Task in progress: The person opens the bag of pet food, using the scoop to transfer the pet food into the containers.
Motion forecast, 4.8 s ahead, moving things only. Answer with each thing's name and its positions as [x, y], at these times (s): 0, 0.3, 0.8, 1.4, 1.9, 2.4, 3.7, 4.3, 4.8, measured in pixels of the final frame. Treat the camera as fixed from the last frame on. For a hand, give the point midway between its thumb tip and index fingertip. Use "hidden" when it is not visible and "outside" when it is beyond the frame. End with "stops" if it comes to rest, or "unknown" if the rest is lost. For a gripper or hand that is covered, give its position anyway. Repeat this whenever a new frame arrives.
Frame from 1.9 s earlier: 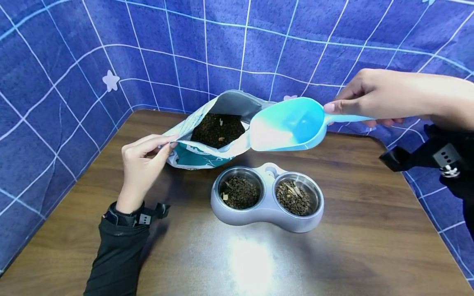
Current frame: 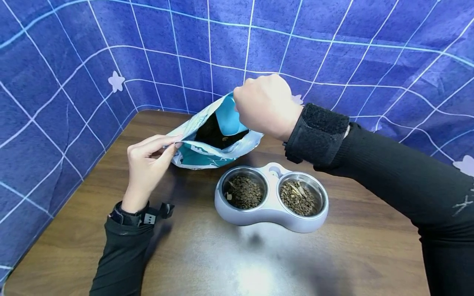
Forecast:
light blue plastic scoop: [233, 115] [229, 119] [224, 123] [220, 126] [219, 127] [217, 133] [218, 132] [220, 129] [228, 124]
right hand: [242, 106] [240, 111] [235, 117] [227, 117] [225, 118] [217, 125] [221, 126] [222, 121] [237, 120]

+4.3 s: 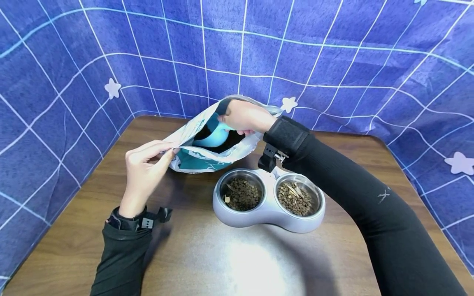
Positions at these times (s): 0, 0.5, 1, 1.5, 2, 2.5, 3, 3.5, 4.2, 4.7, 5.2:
light blue plastic scoop: [216, 132] [223, 127] [230, 124] [234, 120] [239, 118] [244, 117] [254, 117] [272, 116] [322, 123] [340, 141] [342, 160]
right hand: [218, 124] [232, 123] [240, 121] [244, 116] [249, 114] [262, 114] [278, 114] [299, 117] [341, 125] [360, 143] [361, 162]

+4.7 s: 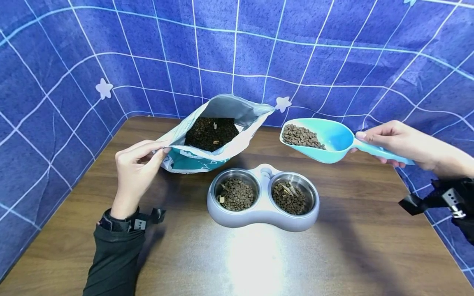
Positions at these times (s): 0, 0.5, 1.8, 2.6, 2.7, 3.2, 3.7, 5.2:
light blue plastic scoop: [333, 141] [335, 159] [330, 183] [336, 181] [337, 181] [341, 179] [332, 178] [268, 171]
right hand: [352, 143] [353, 161] [343, 179] [345, 176] [346, 176] [353, 173] [348, 175] [278, 165]

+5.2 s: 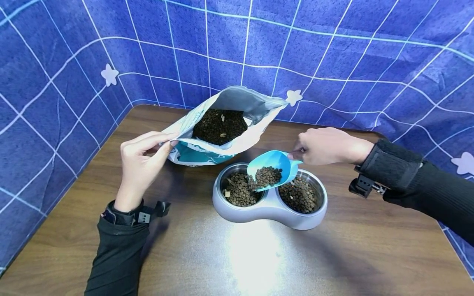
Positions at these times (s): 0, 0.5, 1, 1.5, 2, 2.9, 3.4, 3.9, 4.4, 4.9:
light blue plastic scoop: [278, 169] [271, 168] [266, 166] [278, 167] [309, 159] [350, 168] [356, 174] [352, 179] [351, 184] [351, 192]
right hand: [289, 163] [286, 160] [285, 155] [294, 161] [325, 163] [358, 178] [359, 188] [356, 193] [352, 203] unknown

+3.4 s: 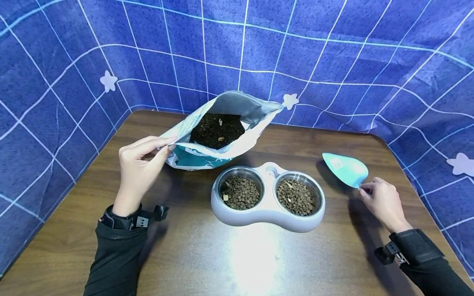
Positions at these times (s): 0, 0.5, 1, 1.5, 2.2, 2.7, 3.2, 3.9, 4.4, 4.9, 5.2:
light blue plastic scoop: [351, 174] [348, 179] [347, 185] [347, 194] stops
left hand: [168, 142] [167, 142] [168, 142] [168, 141] [167, 142] [178, 138] [179, 131] [162, 125] [162, 123] [197, 116] [187, 115]
right hand: [356, 189] [353, 195] [349, 204] unknown

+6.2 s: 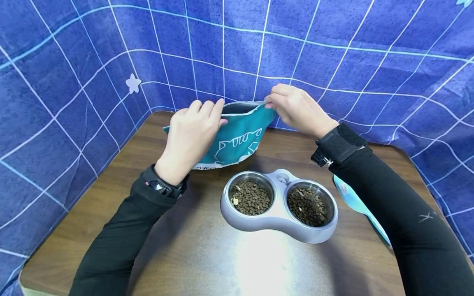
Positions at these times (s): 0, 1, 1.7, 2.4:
left hand: [217, 110] [229, 110] [213, 117] [213, 115]
right hand: [262, 104] [238, 112] [242, 113] [247, 109]

